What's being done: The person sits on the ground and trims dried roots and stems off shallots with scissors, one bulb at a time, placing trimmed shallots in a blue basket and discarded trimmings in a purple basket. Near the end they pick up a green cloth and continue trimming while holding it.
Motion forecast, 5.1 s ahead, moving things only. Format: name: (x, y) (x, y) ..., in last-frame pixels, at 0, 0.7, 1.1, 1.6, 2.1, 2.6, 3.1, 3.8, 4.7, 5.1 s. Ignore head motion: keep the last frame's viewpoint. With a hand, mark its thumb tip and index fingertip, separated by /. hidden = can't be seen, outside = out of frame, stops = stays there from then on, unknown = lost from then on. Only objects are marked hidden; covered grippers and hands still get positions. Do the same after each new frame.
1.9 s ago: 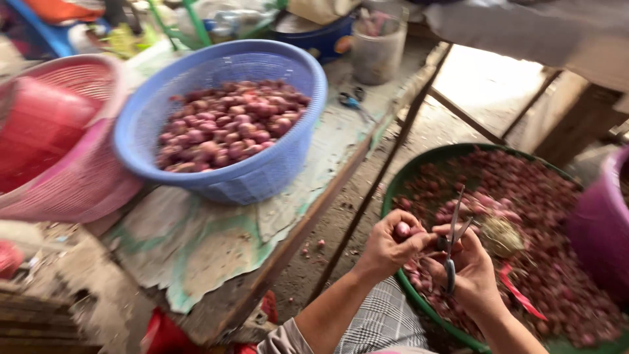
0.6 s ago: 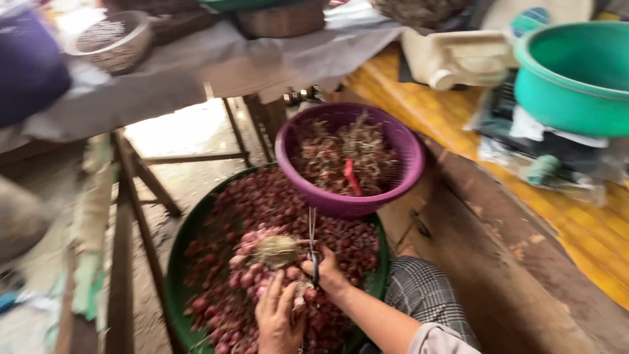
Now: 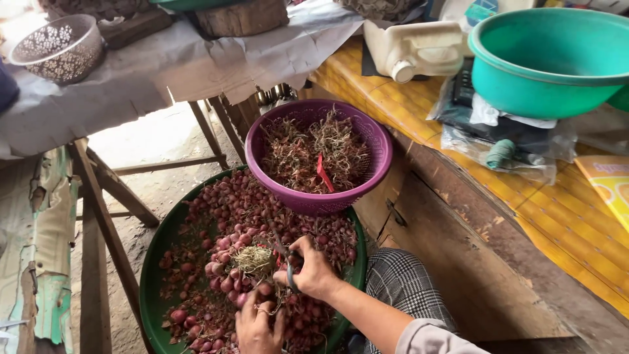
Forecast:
scissors with dark grey handles: (286, 258) (299, 319) (333, 299) (330, 304) (317, 293) (336, 300) (318, 299) (335, 308) (315, 312) (336, 297)
left hand: (283, 309)/(272, 297) (272, 308)/(269, 305) (273, 308)/(273, 304) (284, 306)/(277, 304) (270, 310)/(272, 305) (288, 301)/(281, 304) (282, 306)/(277, 307) (288, 315)/(284, 313) (291, 310)/(288, 313) (291, 316)/(280, 313)
right hand: (277, 275)/(291, 252) (306, 342)/(310, 325) (322, 313)/(324, 299) (334, 322)/(336, 310) (322, 311)/(324, 297) (342, 315)/(344, 303) (322, 318)/(326, 303) (342, 323)/(344, 311) (319, 328)/(324, 316) (338, 315)/(337, 301)

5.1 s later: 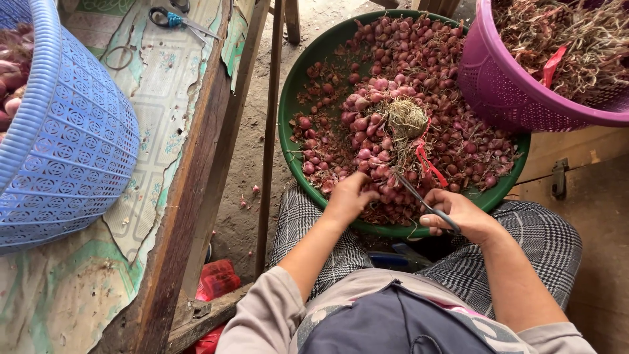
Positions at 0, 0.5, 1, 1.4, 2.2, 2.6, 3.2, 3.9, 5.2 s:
scissors with dark grey handles: (428, 206) (401, 208) (404, 211) (406, 212) (435, 212) (410, 206) (440, 208) (403, 206) (403, 130)
left hand: (375, 191)/(367, 183) (383, 201)/(380, 199) (381, 197)/(382, 198) (381, 195)/(381, 197) (386, 185)/(380, 177) (383, 191)/(378, 187) (377, 177)/(375, 178) (387, 202)/(379, 196) (267, 108)/(247, 89)
right hand: (422, 220)/(423, 210) (401, 225)/(405, 217) (399, 227)/(404, 213) (403, 228)/(408, 215) (434, 228)/(436, 216) (405, 219)/(412, 208) (436, 223)/(434, 208) (399, 224)/(408, 212) (400, 137)/(414, 111)

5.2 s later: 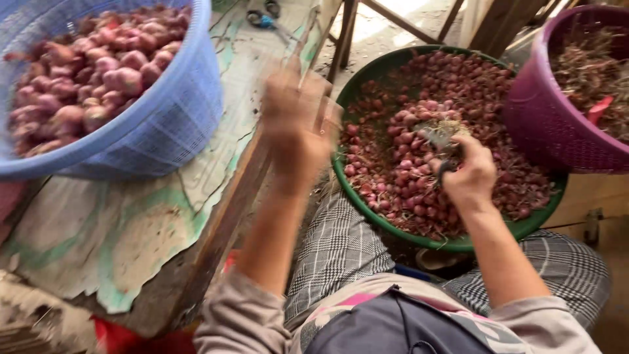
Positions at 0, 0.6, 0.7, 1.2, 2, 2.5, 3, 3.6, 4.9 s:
scissors with dark grey handles: (442, 152) (461, 172) (471, 180) (446, 222) (449, 215) (446, 223) (440, 215) (435, 212) (427, 214)
bunch of shallots with dried stems and red tie: (434, 138) (453, 138) (460, 141) (445, 143) stops
left hand: (332, 105)/(321, 84) (449, 190)/(460, 172) (454, 198)/(460, 180) (421, 180)/(415, 177) (411, 180)/(410, 179) (424, 193)/(417, 184) (423, 195)/(416, 188) (422, 192)/(414, 188) (411, 189)/(405, 188)
right hand: (438, 159)/(456, 136) (472, 175)/(478, 151) (468, 171)/(491, 148) (440, 234)/(443, 231) (440, 221)/(444, 220) (439, 232)/(443, 230) (432, 224)/(438, 221) (427, 220)/(433, 218) (418, 222)/(424, 221)

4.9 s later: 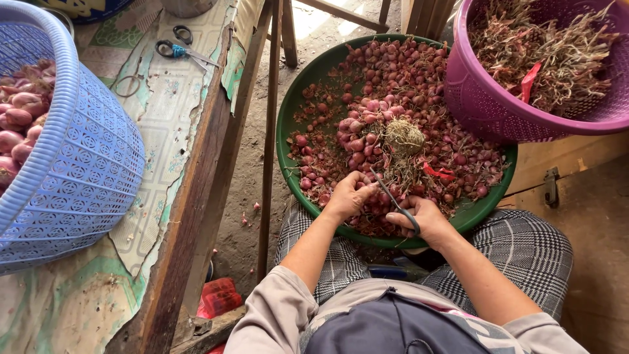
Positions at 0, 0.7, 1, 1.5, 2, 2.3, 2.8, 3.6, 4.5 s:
scissors with dark grey handles: (397, 206) (411, 218) (402, 210) (422, 215) (406, 206) (420, 197) (418, 200) (404, 208) (391, 202)
left hand: (377, 183)/(371, 183) (376, 198)/(372, 195) (378, 197)/(375, 196) (390, 199)/(380, 192) (385, 190)/(387, 193) (359, 172)/(365, 175) (381, 185)/(378, 173) (371, 187)/(364, 180) (380, 178)/(372, 179)
right hand: (388, 216)/(396, 212) (408, 232)/(415, 227) (395, 222)/(402, 214) (419, 229)/(422, 221) (400, 217)/(406, 210) (411, 208)/(415, 202) (411, 214)/(416, 207) (396, 218)/(402, 212) (385, 208)/(392, 215)

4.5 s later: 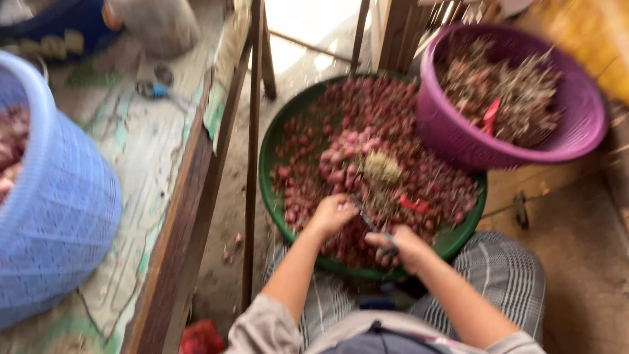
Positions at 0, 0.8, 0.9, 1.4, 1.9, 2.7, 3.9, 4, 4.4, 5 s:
scissors with dark grey handles: (374, 229) (371, 202) (359, 200) (329, 192) (416, 211) (381, 228) (388, 232) (383, 229) (388, 232) (403, 244)
left hand: (362, 206)/(355, 207) (363, 198)/(359, 199) (351, 190)/(346, 193) (2, 96)/outside (354, 193)/(351, 193) (367, 209)/(363, 208) (362, 204)/(361, 206) (363, 210)/(361, 211) (358, 209)/(362, 209) (371, 225)/(362, 221)
right hand: (369, 236)/(377, 243) (360, 215)/(362, 196) (350, 213)/(350, 191) (316, 212)/(315, 181) (402, 219)/(411, 209) (371, 236)/(379, 236) (381, 239)/(383, 236) (376, 238)/(381, 237) (381, 245)/(387, 237) (398, 257)/(399, 249)

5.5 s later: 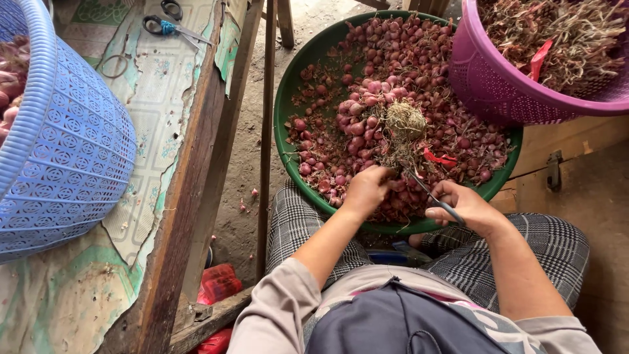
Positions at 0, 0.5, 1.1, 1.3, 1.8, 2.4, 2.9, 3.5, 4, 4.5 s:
scissors with dark grey handles: (435, 200) (431, 210) (427, 198) (420, 188) (431, 174) (429, 171) (501, 169) outside (440, 200) (422, 215)
left hand: (392, 182)/(393, 171) (392, 192)/(387, 189) (393, 193)/(388, 185) (401, 200)/(396, 195) (397, 192)/(396, 193) (399, 192)/(402, 189) (440, 154)/(455, 160) (498, 170)/(520, 174) (374, 154)/(376, 151) (382, 186)/(376, 171)
right hand: (427, 211)/(430, 198) (425, 223)/(427, 211) (413, 206)/(417, 189) (403, 195)/(410, 177) (408, 192)/(416, 174) (412, 187)/(415, 177) (464, 178)/(481, 160) outside (423, 208)/(430, 189) (416, 228)/(422, 217)

